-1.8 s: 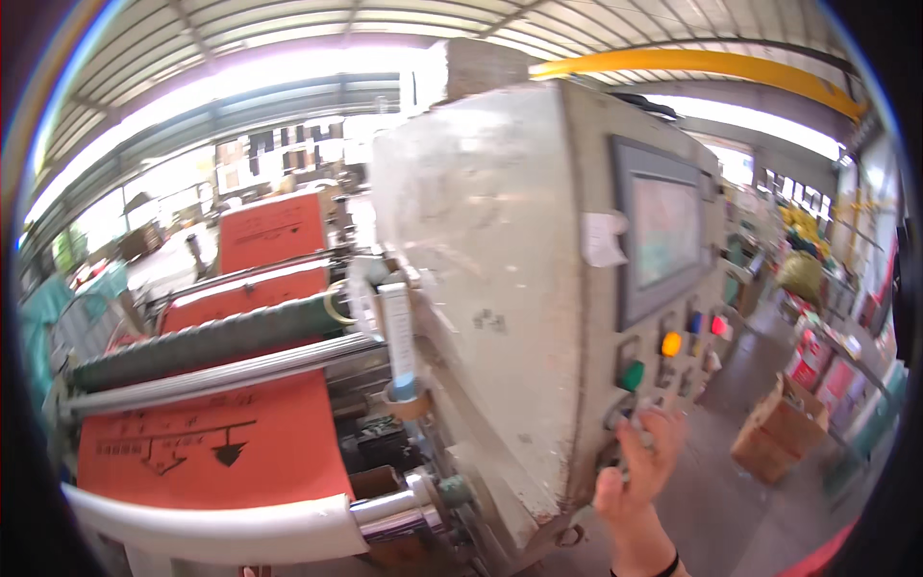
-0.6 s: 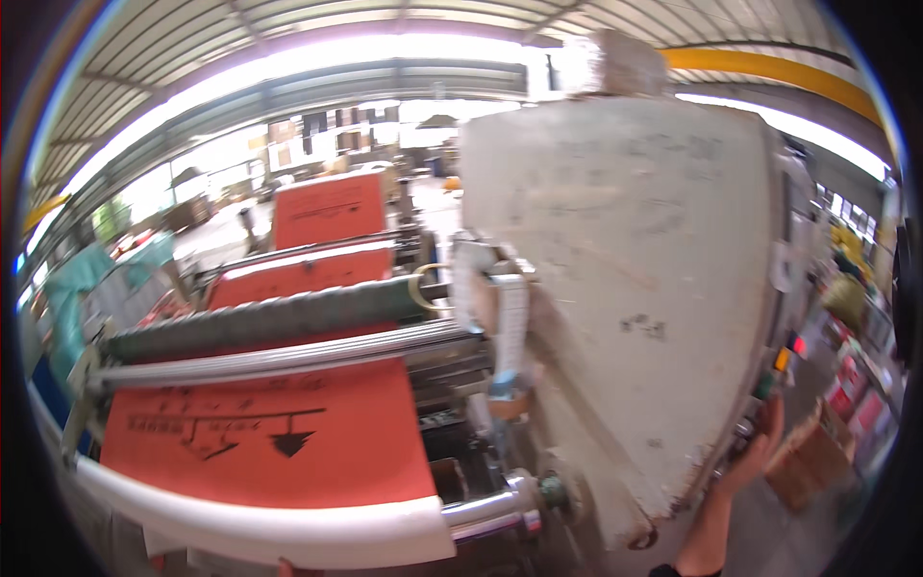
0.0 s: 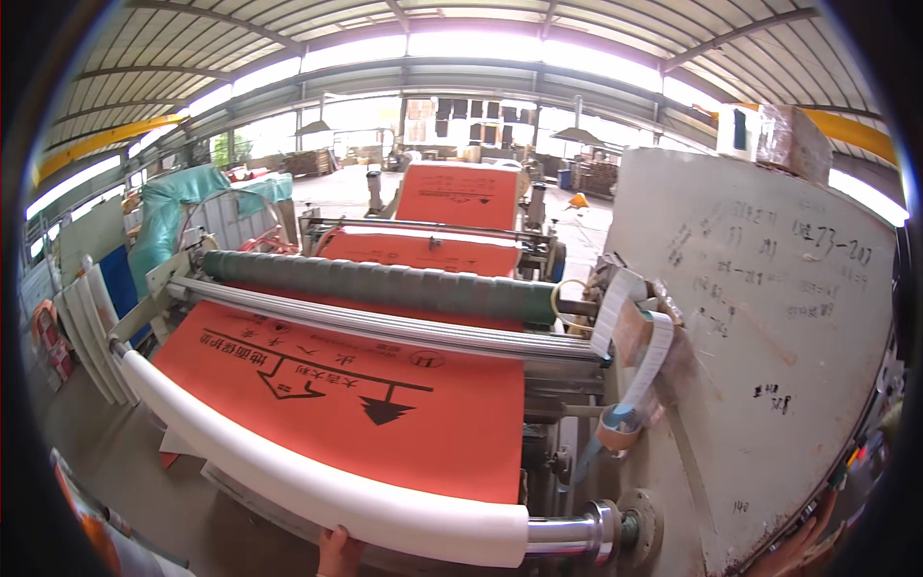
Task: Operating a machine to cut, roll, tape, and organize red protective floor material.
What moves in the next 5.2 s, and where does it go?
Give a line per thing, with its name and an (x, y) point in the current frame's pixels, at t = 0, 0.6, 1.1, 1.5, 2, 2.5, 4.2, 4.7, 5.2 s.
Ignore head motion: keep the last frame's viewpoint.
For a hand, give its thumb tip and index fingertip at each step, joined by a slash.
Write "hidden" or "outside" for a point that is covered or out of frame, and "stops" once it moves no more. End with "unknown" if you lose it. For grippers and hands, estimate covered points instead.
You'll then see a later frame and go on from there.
left hand: (338, 531)/(340, 501) (339, 529)/(331, 507) (341, 527)/(326, 516) (346, 552)/(303, 525) (393, 553)/(355, 521) (408, 560)/(373, 528) (416, 565)/(385, 536) stops

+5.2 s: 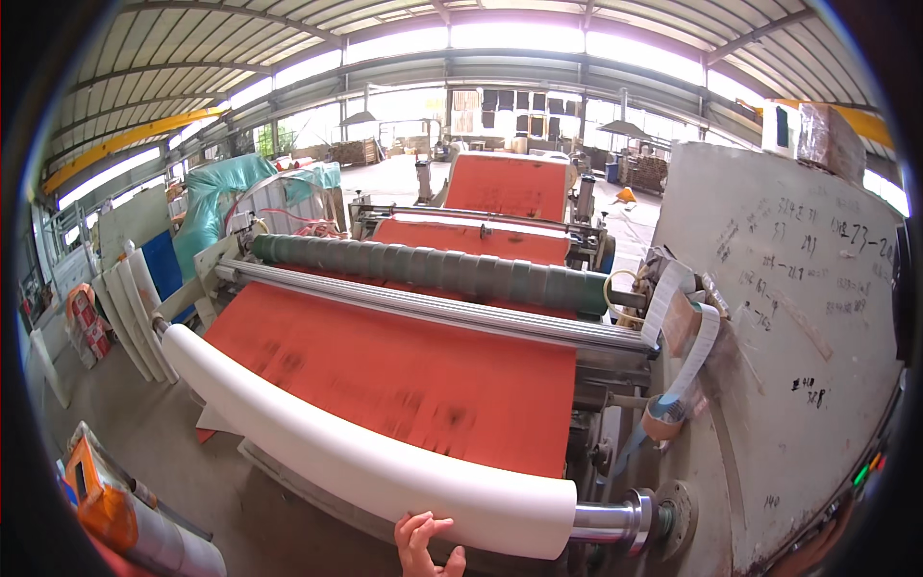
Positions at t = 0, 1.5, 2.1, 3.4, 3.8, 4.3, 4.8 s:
roll of red floor protection sheet with white backing: (350, 459) (372, 466) (358, 466) stops
left hand: (454, 546)/(434, 518) (450, 560)/(419, 526) (470, 559)/(449, 530) (421, 543)/(385, 503) (422, 543)/(386, 503) (434, 542)/(406, 499) (444, 545)/(416, 501)

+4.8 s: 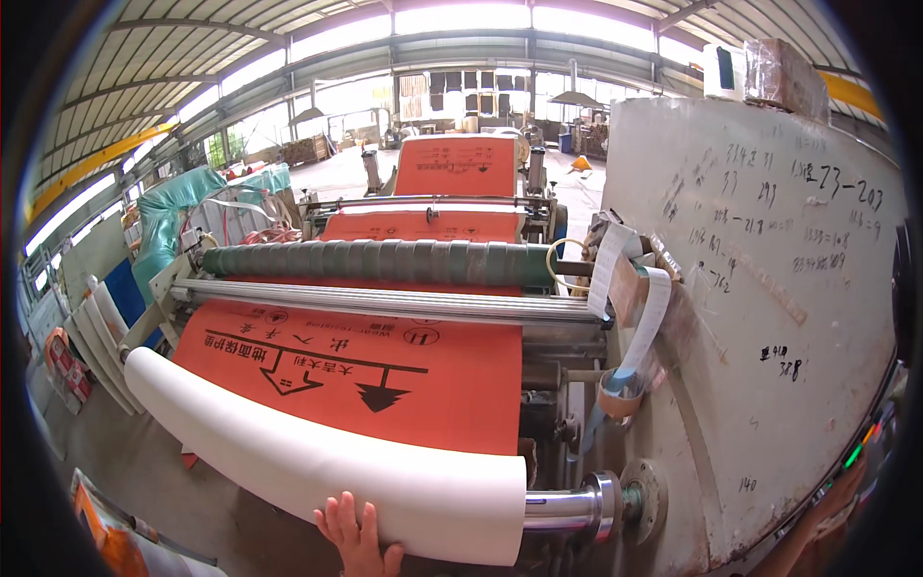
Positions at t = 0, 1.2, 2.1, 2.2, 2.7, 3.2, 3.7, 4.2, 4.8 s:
roll of red floor protection sheet with white backing: (310, 473) (322, 471) (325, 474) (326, 472) (325, 466) (325, 468) (321, 467) (325, 461) (349, 467)
left hand: (400, 546)/(366, 503) (526, 574)/(507, 527) (527, 549)/(502, 492) (527, 547)/(504, 486) (515, 496)/(507, 447) (512, 484)/(508, 454) (509, 478)/(506, 450) (512, 466)/(503, 448) (638, 352)/(633, 359)

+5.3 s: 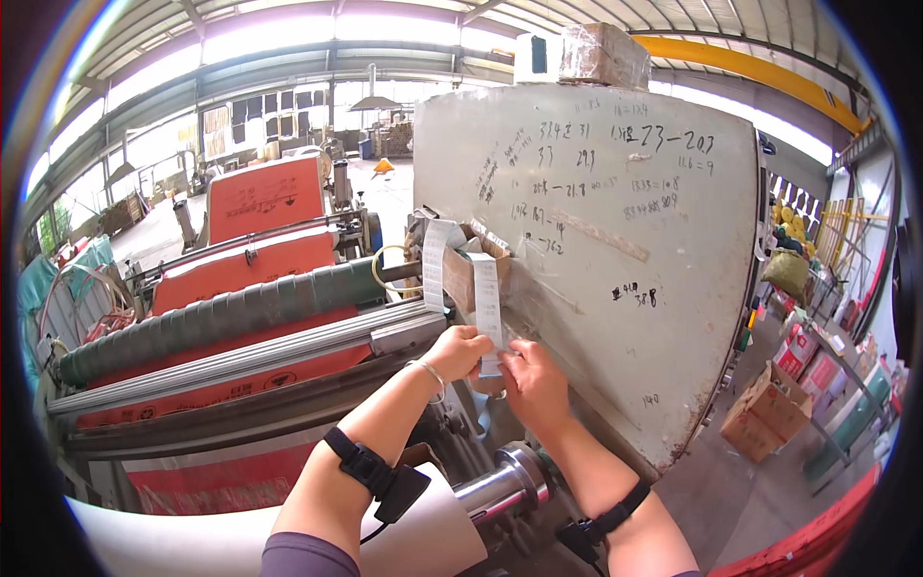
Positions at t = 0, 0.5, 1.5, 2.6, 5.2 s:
roll of red floor protection sheet with white backing: (274, 545) (270, 560) (248, 556) (251, 549) (222, 504)
small white adhesive label: (490, 361) (495, 536) hidden hidden hidden
left hand: (489, 342)/(493, 347) (412, 495)/(389, 455) (321, 535)/(274, 492) outside/(203, 576) unknown
right hand: (503, 368)/(506, 356) (501, 540)/(502, 528) (437, 482)/(435, 470) (522, 517)/(505, 505) (433, 375)/(455, 389)

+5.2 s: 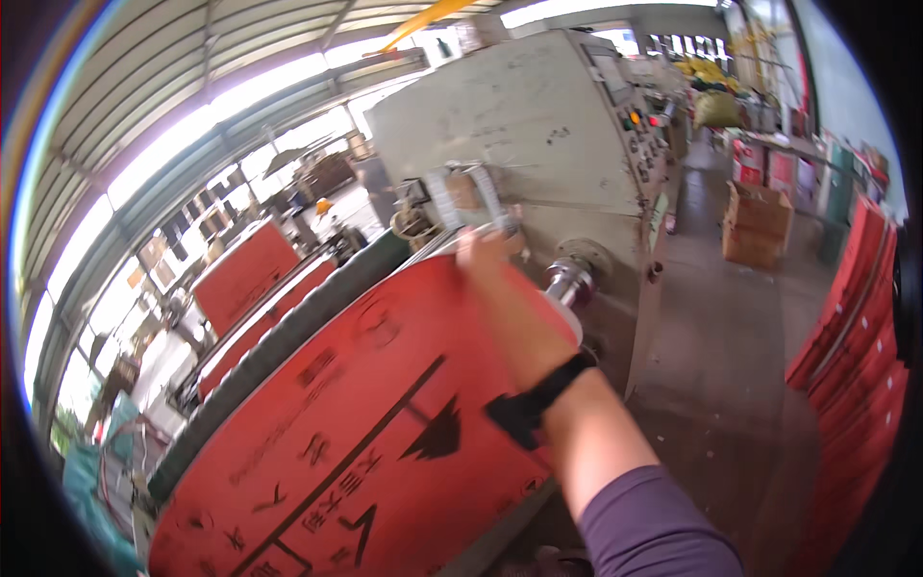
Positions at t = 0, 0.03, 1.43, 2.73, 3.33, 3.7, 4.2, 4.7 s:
roll of red floor protection sheet with white backing: (375, 454) (375, 449) (483, 417) (368, 517) (355, 549) (320, 556) (433, 534) outside
small white adhesive label: hidden hidden hidden (507, 355) (425, 516) (497, 498) (547, 480) outside
left hand: (126, 521)/(133, 524) (129, 502)/(134, 505) (333, 498)/(339, 478) outside/(384, 548) outside/(384, 552) outside/(351, 550) outside outside
right hand: (487, 234)/(503, 243) (468, 237)/(492, 238) (495, 472)/(508, 457) (490, 406)/(507, 360) (429, 522)/(458, 531) (358, 516)/(356, 488) (607, 274)/(614, 269) (373, 557)/(369, 522)

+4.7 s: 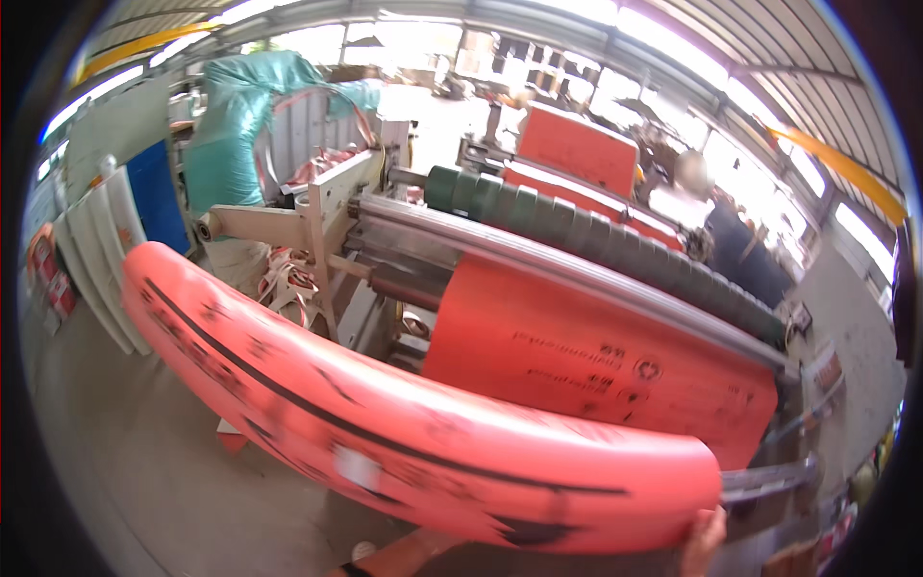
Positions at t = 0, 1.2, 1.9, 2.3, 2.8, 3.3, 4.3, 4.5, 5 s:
left hand: (369, 533)/(381, 518) (439, 496)/(480, 499) unknown
right hand: (689, 516)/(715, 491) outside/(266, 527) unknown

